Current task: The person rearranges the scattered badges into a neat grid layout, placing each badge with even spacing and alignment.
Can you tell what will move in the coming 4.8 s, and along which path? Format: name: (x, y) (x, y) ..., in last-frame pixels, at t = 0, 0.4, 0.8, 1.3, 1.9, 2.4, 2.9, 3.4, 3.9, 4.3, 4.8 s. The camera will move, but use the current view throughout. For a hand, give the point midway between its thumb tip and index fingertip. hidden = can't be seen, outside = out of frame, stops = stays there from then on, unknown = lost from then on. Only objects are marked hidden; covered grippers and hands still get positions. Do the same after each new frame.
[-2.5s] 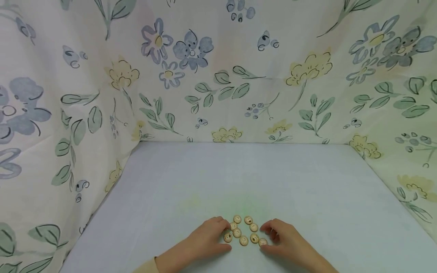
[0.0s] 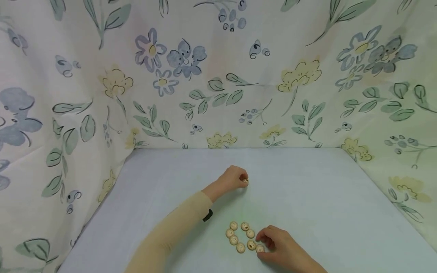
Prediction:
round wooden badge: (246, 180) (250, 177) stops
left hand: (247, 183) (251, 178) (251, 176) (252, 176) (252, 176) (255, 177) (250, 192) (241, 217) (233, 233) (231, 239) (231, 238)

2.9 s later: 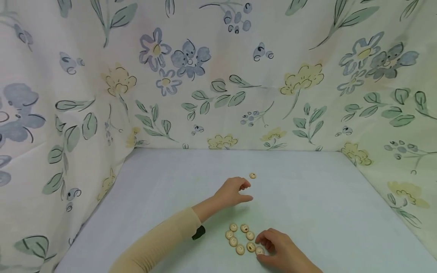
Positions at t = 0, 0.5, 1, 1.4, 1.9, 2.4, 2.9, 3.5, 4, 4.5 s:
round wooden badge: (229, 234) (229, 234) (229, 234) (229, 234) (229, 234) (229, 234) (229, 234) (229, 234) (229, 233) (230, 223)
left hand: (251, 194) (242, 218) (233, 234) (232, 240) (231, 239) (231, 239) (231, 239) (231, 238) (230, 237) (232, 225)

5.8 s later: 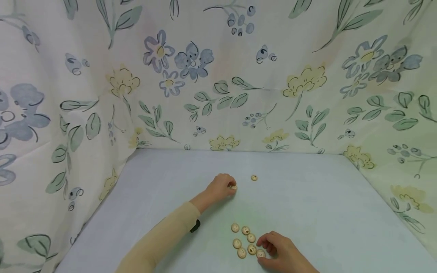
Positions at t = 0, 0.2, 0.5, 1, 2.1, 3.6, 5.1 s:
round wooden badge: (234, 187) (235, 184) (236, 177) stops
left hand: (235, 189) (236, 185) (237, 179) (235, 178) (234, 177) (236, 228) (239, 246)

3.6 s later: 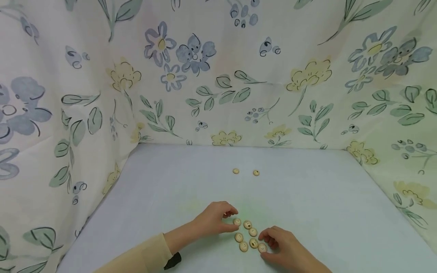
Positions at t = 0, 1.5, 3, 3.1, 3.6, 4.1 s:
left hand: (238, 223) (241, 241) (241, 243) (241, 243) (240, 244) (237, 234)

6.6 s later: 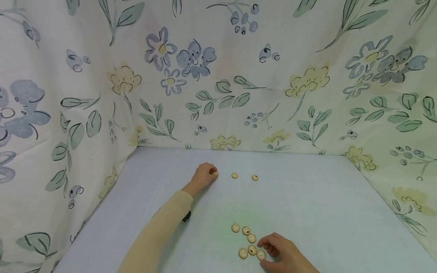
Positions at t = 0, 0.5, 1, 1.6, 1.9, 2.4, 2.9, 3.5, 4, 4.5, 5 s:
left hand: (215, 174) (216, 174) (216, 174) (219, 186) (226, 205) (234, 232) (240, 249) (246, 253) (247, 256) stops

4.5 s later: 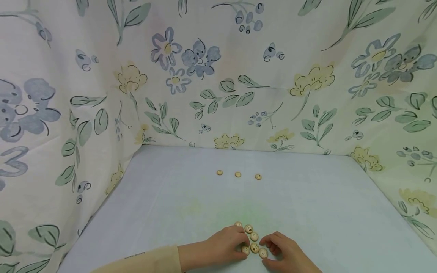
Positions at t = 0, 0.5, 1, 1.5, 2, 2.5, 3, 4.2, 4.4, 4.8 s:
round wooden badge: (245, 250) (245, 250) (246, 250) (243, 247) (236, 226) (243, 207) (257, 195) stops
left hand: (247, 255) (247, 255) (247, 255) (245, 251) (238, 229) (244, 210) (258, 197) stops

